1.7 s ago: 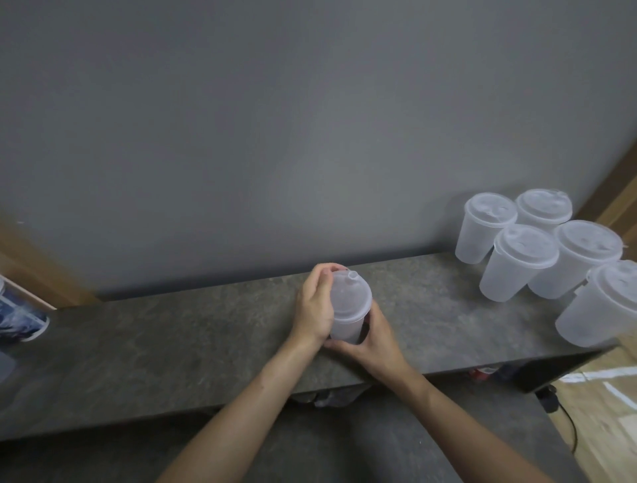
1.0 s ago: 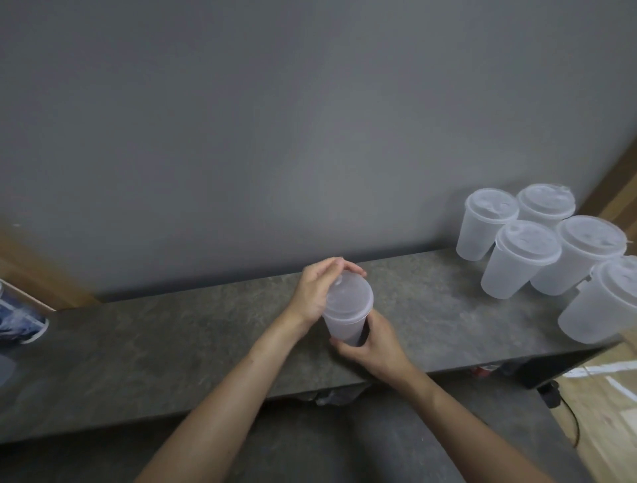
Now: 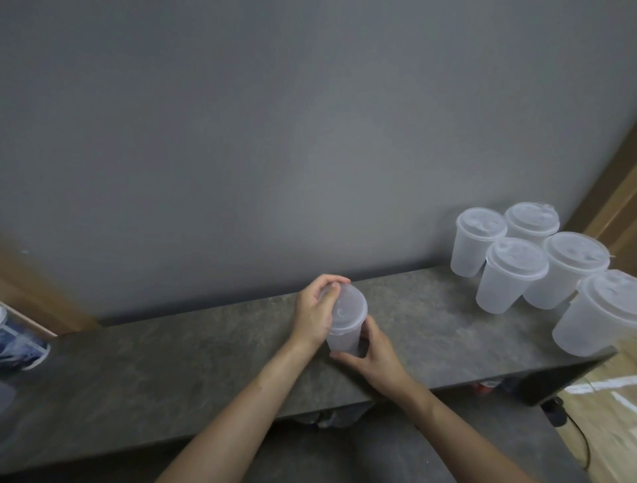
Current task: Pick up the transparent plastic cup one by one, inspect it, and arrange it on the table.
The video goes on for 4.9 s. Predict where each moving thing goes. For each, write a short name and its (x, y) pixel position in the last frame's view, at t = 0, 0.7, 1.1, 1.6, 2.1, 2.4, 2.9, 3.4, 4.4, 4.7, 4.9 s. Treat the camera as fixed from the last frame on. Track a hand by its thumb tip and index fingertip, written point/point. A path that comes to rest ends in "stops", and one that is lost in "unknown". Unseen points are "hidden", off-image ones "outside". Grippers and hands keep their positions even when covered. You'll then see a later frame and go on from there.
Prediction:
translucent plastic cup with lid: (345, 318) (344, 281) (350, 265) (357, 260) (344, 258) (346, 253) (359, 258) (355, 263) (343, 260) stops
left hand: (339, 285)/(349, 285) (333, 236)/(339, 232) (339, 229)/(339, 216) (340, 218)/(342, 215) (340, 218)/(323, 213) (351, 233)/(327, 209) (328, 217)/(346, 229) (352, 217)/(338, 201) (333, 219)/(331, 216) (336, 224)/(335, 205) (347, 230)/(334, 214)
right hand: (330, 355)/(345, 318) (359, 290)/(319, 309) (373, 268)/(329, 302) (383, 265)/(325, 298) (366, 263)/(328, 302) (376, 260)/(331, 296) (382, 250)/(331, 281) (372, 266)/(330, 299) (377, 263)/(341, 297) (389, 266)/(334, 298) (372, 268)/(342, 300)

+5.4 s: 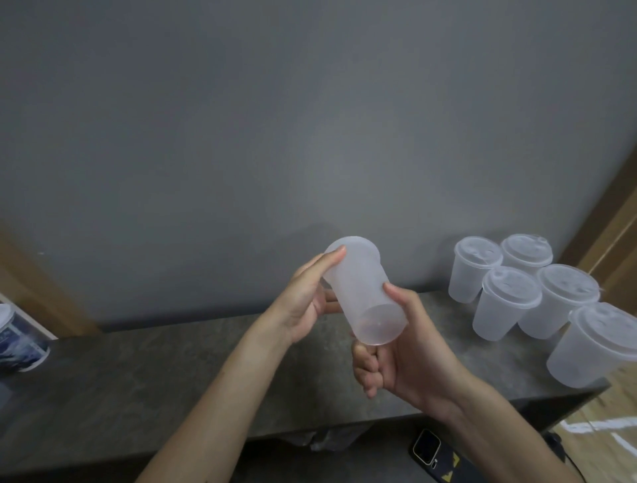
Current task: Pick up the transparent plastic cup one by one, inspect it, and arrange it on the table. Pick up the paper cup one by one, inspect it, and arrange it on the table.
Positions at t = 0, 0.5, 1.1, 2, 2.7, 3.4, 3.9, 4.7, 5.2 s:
translucent plastic cup with lid: (363, 291) (363, 286) (363, 289) (444, 326) (540, 343) (517, 349) stops
left hand: (346, 248)/(358, 255) (354, 250)/(348, 249) (371, 256)/(349, 247) (468, 336)/(444, 285) (457, 353)/(457, 336) (330, 349)/(330, 337) (118, 454)/(104, 443) outside outside
right hand: (380, 280)/(347, 332) (385, 280)/(337, 309) (361, 306)/(353, 305) (416, 360)/(434, 319) (502, 366)/(543, 349) (374, 376)/(389, 348) (202, 389)/(207, 352) outside outside

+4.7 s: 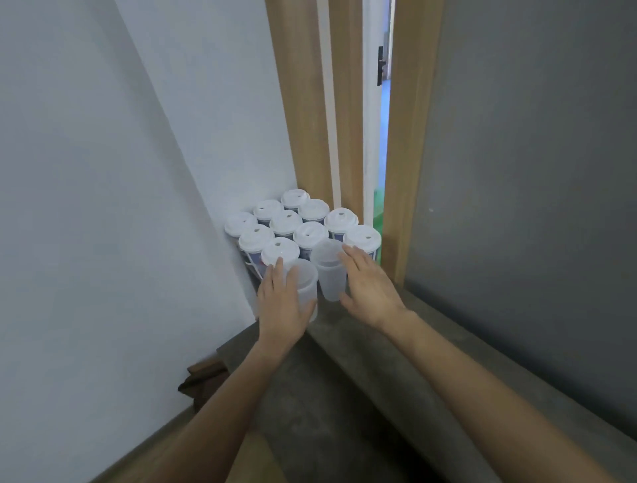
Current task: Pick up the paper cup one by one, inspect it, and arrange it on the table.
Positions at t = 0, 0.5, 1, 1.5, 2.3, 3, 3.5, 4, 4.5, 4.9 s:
translucent plastic cup with lid: (329, 268) (321, 269) (461, 326) outside outside stops
translucent plastic cup with lid: (304, 286) (296, 291) (422, 324) outside outside stops
blue printed paper cup with white lid: (362, 244) (362, 244) (362, 244) (362, 244) (362, 244) (360, 244) (369, 266) (392, 278) (392, 275) (406, 278)
blue printed paper cup with white lid: (281, 254) (281, 254) (281, 254) (281, 254) (281, 254) (286, 262) (305, 276) (354, 291) (357, 287) (372, 292)
left hand: (315, 298)/(292, 266) (313, 301)/(288, 273) (443, 341)/(424, 296) outside (604, 444)/(570, 374) (299, 275)/(279, 246) (317, 283)/(298, 258) (367, 290)/(352, 261) (370, 284)/(357, 255) (385, 296)/(373, 262)
right hand: (341, 290)/(339, 247) (314, 286)/(328, 263) (454, 344)/(481, 303) outside outside (344, 268)/(357, 236) (365, 268)/(375, 254) (391, 275)/(403, 256) (386, 263)/(403, 246) (393, 274)/(419, 255)

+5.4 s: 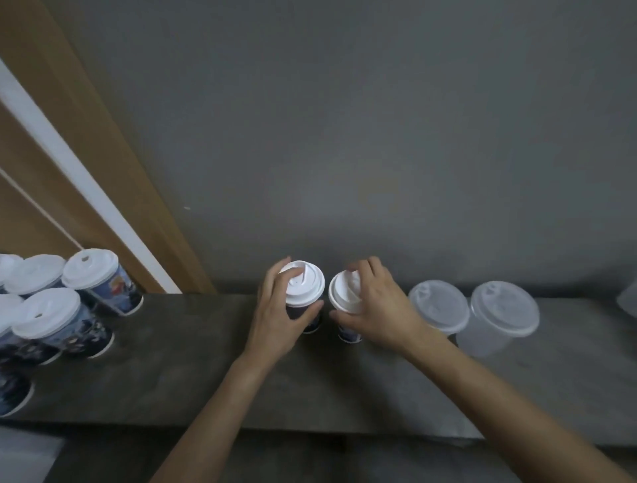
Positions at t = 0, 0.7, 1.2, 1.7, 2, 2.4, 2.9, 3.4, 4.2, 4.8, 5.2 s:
translucent plastic cup with lid: (497, 318) (497, 318) (488, 316) (528, 329) (524, 323) (515, 331) (508, 330) (511, 328) (508, 322) (503, 326) (503, 330)
left hand: (321, 303)/(305, 272) (329, 293)/(315, 262) (560, 315)/(542, 274) (598, 351)/(565, 300) (594, 348)/(555, 297) (592, 344)/(539, 295) (583, 352)/(534, 297) (595, 343)/(531, 302) (590, 345)/(539, 292) (577, 344)/(532, 291) (583, 358)/(547, 299)
right hand: (332, 314)/(348, 275) (448, 297)/(450, 254) (493, 354)/(501, 304) (508, 366)/(522, 322) (507, 365)/(513, 322) (516, 354)/(510, 318) (522, 361)/(521, 315) (518, 363)/(523, 319) (517, 358)/(521, 320) (512, 361)/(516, 319) (507, 366)/(508, 322)

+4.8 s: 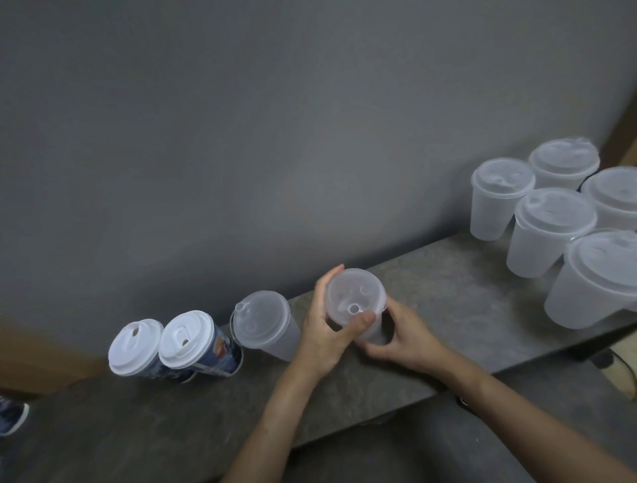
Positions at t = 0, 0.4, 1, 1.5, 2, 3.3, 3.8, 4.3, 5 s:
translucent plastic cup with lid: (357, 303) (356, 309) (363, 307) (359, 305) (361, 304) (362, 307) (359, 308) (358, 311) (361, 272)
translucent plastic cup with lid: (267, 325) (267, 325) (267, 325) (267, 325) (267, 325) (267, 325) (267, 325) (267, 325) (287, 321)
left hand: (373, 313)/(342, 269) (381, 325)/(352, 273) (333, 286)/(348, 274) (331, 271)/(353, 270) (330, 273)/(353, 269) (334, 274)/(352, 272) (337, 280)/(350, 273) (340, 279)/(353, 274) (300, 324)/(276, 281)
right hand: (355, 340)/(358, 294) (351, 347)/(350, 301) (349, 346)/(360, 290) (353, 344)/(358, 299) (351, 343)/(358, 298) (351, 348)/(357, 301) (350, 350)/(358, 300) (351, 348)/(355, 302) (357, 317)/(369, 272)

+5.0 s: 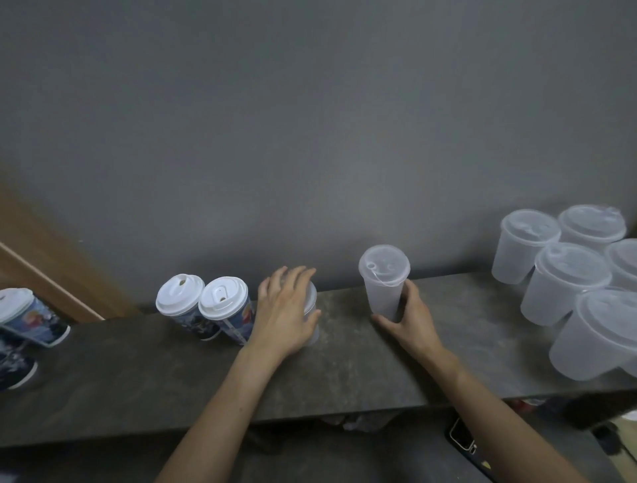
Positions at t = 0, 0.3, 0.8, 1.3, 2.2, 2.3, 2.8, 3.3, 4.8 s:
translucent plastic cup with lid: (308, 309) (331, 329) (336, 331) (342, 332) (341, 335) (340, 334) stops
left hand: (322, 309)/(310, 268) (356, 335)/(349, 293) (351, 343)/(326, 306) (317, 311)/(330, 303) (328, 302)/(343, 300) (321, 307)/(338, 302) (316, 301)/(334, 302) (331, 289)/(347, 299) (312, 300)/(331, 305)
right hand: (371, 320)/(390, 284) (368, 349)/(376, 328) (321, 367)/(339, 318) (327, 372)/(342, 323) (321, 371)/(337, 319) (318, 372)/(343, 319) (322, 368)/(337, 327) (322, 368)/(336, 324) (320, 370)/(344, 320)

